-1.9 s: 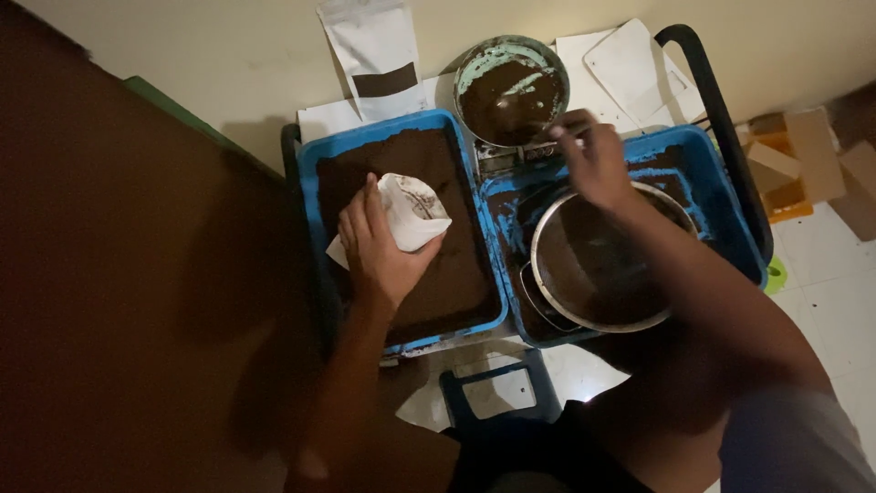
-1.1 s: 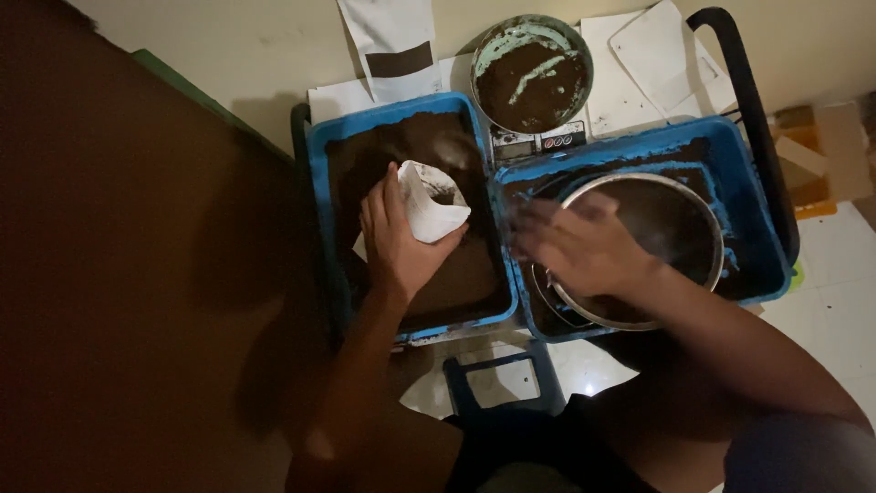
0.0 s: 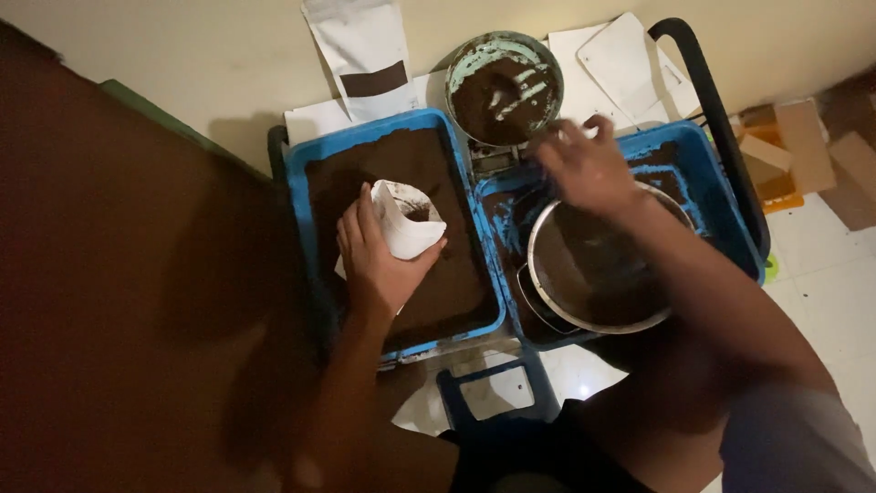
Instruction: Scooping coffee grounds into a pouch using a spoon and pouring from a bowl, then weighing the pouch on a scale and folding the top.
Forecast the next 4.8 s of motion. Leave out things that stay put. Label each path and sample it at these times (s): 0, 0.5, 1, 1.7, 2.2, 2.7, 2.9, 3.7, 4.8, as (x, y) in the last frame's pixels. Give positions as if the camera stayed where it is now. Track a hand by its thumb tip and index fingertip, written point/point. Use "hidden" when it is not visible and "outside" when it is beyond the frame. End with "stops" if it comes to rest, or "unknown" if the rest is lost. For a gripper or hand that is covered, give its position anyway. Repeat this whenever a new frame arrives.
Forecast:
metal spoon: (527, 118) (539, 71) (516, 118) (498, 107) (520, 145) (565, 111) (539, 140) (556, 112) (456, 216)
right hand: (544, 157)/(542, 158) (552, 121)/(544, 94) (553, 166)/(544, 157) (513, 145)/(519, 140) (550, 181)/(545, 176) (580, 135)/(579, 130) (548, 153)/(553, 142) (591, 104)/(579, 109) (511, 275)/(501, 261)

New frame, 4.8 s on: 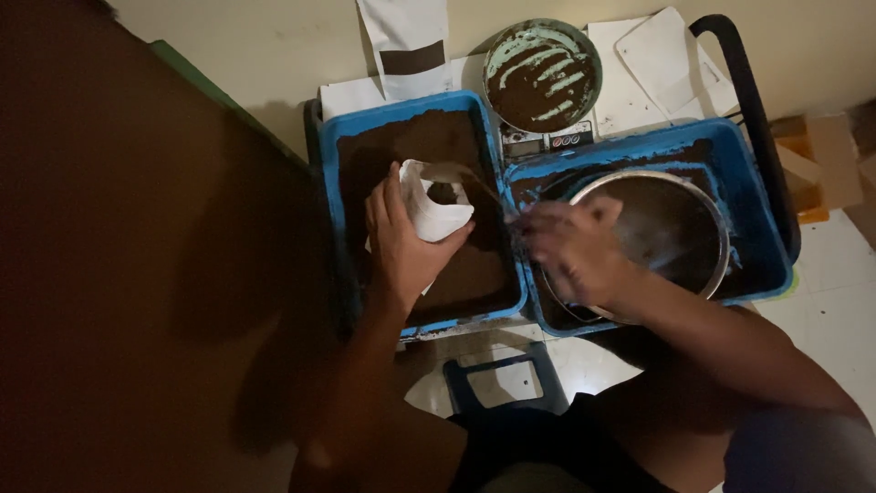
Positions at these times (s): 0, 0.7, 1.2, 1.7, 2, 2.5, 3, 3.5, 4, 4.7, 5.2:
open white pouch: (431, 211) (381, 202) (408, 210) (419, 208) (426, 210) (423, 211) (427, 212) (426, 210) (432, 213) stops
metal spoon: (487, 193) (643, 76) (575, 100) (538, 89) (530, 125) (522, 132) (570, 96) (531, 106) (598, 101) (567, 117) (596, 89)
left hand: (471, 227)/(394, 164) (429, 211)/(341, 179) (455, 215)/(372, 167) (458, 218)/(379, 163) (462, 219)/(386, 163) (458, 221)/(383, 164) (459, 221)/(386, 163) (458, 221)/(383, 162) (467, 225)/(391, 163) (465, 226)/(390, 165) (467, 228)/(396, 169)
right hand: (538, 255)/(529, 241) (680, 90)/(643, 94) (582, 121)/(589, 106) (559, 130)/(545, 109) (550, 162)/(543, 151) (549, 178)/(540, 165) (600, 138)/(582, 122) (559, 143)/(543, 132) (632, 111)/(617, 98) (588, 118)/(583, 115) (630, 85)/(613, 86)

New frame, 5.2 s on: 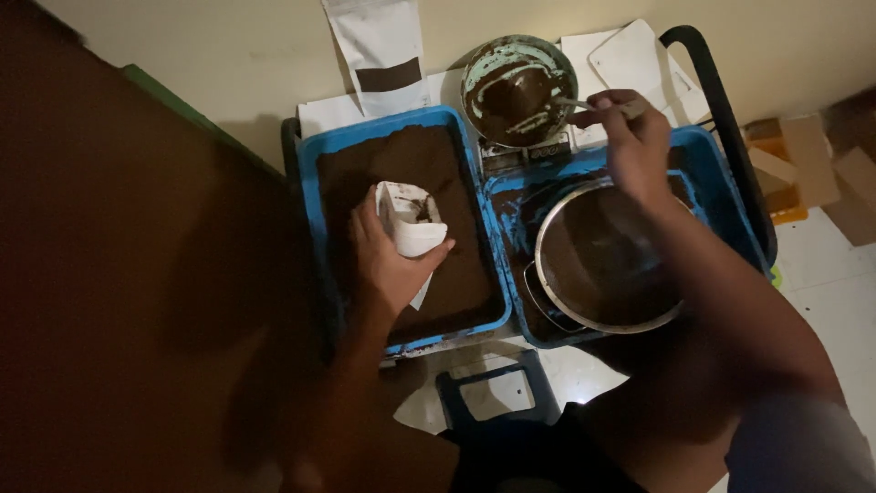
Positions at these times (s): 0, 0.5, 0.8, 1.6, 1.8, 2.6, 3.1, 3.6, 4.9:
open white pouch: (415, 233) (429, 233) (423, 233) (413, 234) (414, 234) (421, 236) (397, 217) (426, 211) (409, 214)
metal spoon: (569, 103) (479, 221) (495, 200) (531, 145) (539, 132) (528, 95) (546, 35) (526, 83) (532, 81)
left hand: (449, 243)/(375, 187) (462, 245)/(388, 184) (457, 247)/(379, 185) (447, 246)/(369, 187) (448, 247)/(370, 189) (456, 245)/(379, 187) (436, 227)/(367, 165) (465, 210)/(400, 158) (444, 214)/(378, 162)
right hand: (602, 99)/(586, 100) (509, 267)/(496, 248) (540, 250)/(516, 221) (551, 167)/(547, 155) (563, 153)/(557, 141) (550, 109)/(539, 98) (560, 19)/(551, 22) (538, 75)/(527, 70) (541, 50)/(541, 82)

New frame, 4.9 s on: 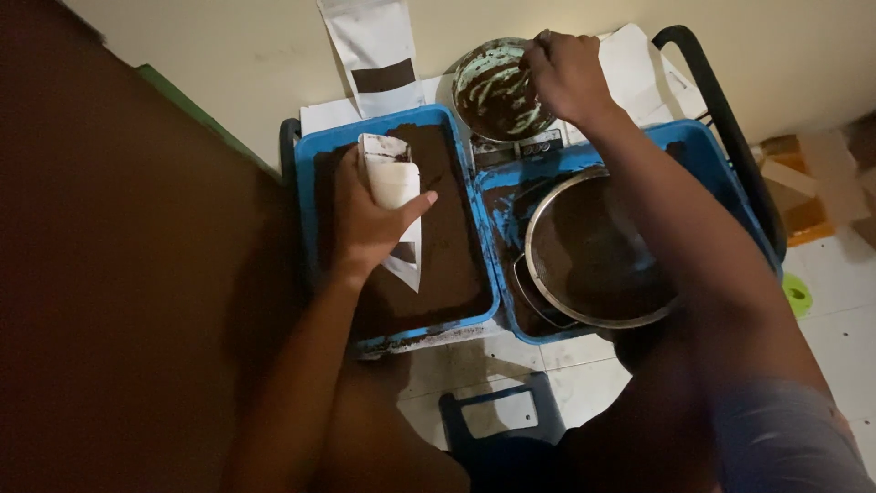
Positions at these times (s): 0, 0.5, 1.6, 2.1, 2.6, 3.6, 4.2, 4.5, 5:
metal spoon: (523, 74) (535, 68) (418, 125) (529, 39) (495, 81) (509, 54) (500, 67) (499, 92) (560, 59)
left hand: (431, 196)/(366, 145) (434, 203)/(374, 147) (431, 189)/(353, 139) (426, 189)/(350, 138) (424, 190)/(348, 141) (423, 192)/(354, 142) (427, 195)/(355, 143) (429, 195)/(366, 143) (434, 198)/(363, 139)
right hand: (529, 42)/(532, 75) (558, 26)/(553, 47) (484, 136)/(472, 153) (547, 23)/(538, 30) (503, 84)/(492, 76) (529, 48)/(519, 41) (523, 54)/(513, 60) (510, 84)/(501, 85) (569, 29)/(572, 38)

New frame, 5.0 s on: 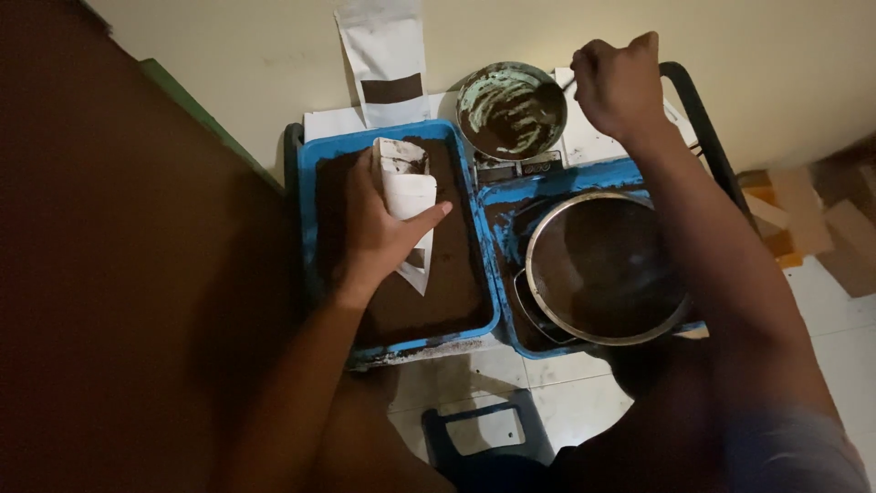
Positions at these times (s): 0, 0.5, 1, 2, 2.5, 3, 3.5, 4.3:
open white pouch: (409, 201) (411, 202) (411, 202) (416, 204) (409, 198) (405, 182) (410, 185) (401, 187)
metal spoon: (568, 84) (536, 101) (522, 113) (509, 66) (442, 152) (473, 139) (482, 127) (565, 76)
left hand: (445, 208)/(377, 146) (448, 206)/(372, 145) (446, 208)/(373, 146) (450, 216)/(382, 151) (442, 203)/(357, 145) (448, 198)/(357, 148) (453, 200)/(365, 148) (442, 199)/(356, 150)
right hand: (579, 56)/(580, 65) (543, 70)/(549, 84) (526, 85)/(528, 105) (565, 14)/(556, 22) (492, 160)/(485, 178) (508, 119)/(497, 118) (521, 94)/(513, 119) (586, 41)/(576, 62)

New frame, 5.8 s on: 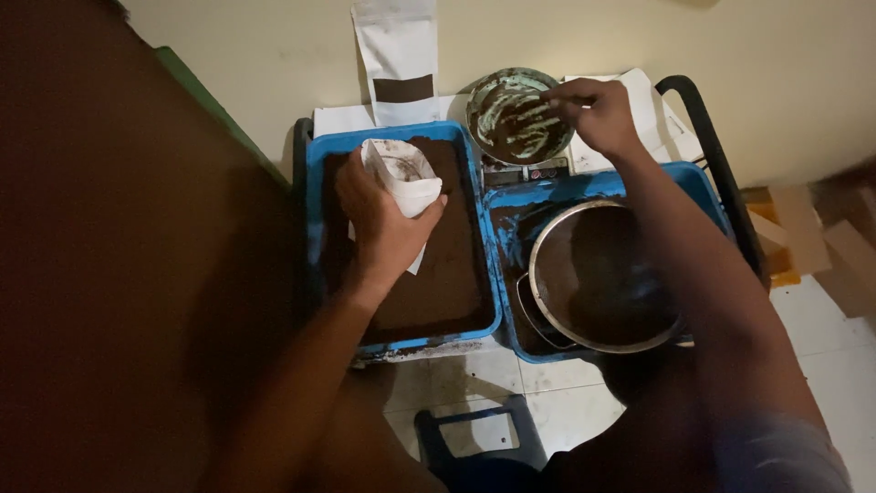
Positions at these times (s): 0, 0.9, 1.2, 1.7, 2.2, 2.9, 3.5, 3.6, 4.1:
metal spoon: (538, 104) (541, 100) (535, 110) (563, 79) (557, 96) (541, 117) (535, 104) (544, 98) (520, 67)
right hand: (552, 102)/(544, 98) (548, 98)/(541, 92) (545, 103)/(537, 98) (586, 71)/(579, 71) (578, 84)/(571, 86) (548, 91)/(558, 107) (545, 78)/(544, 93) (564, 76)/(559, 81) (567, 33)/(563, 40)

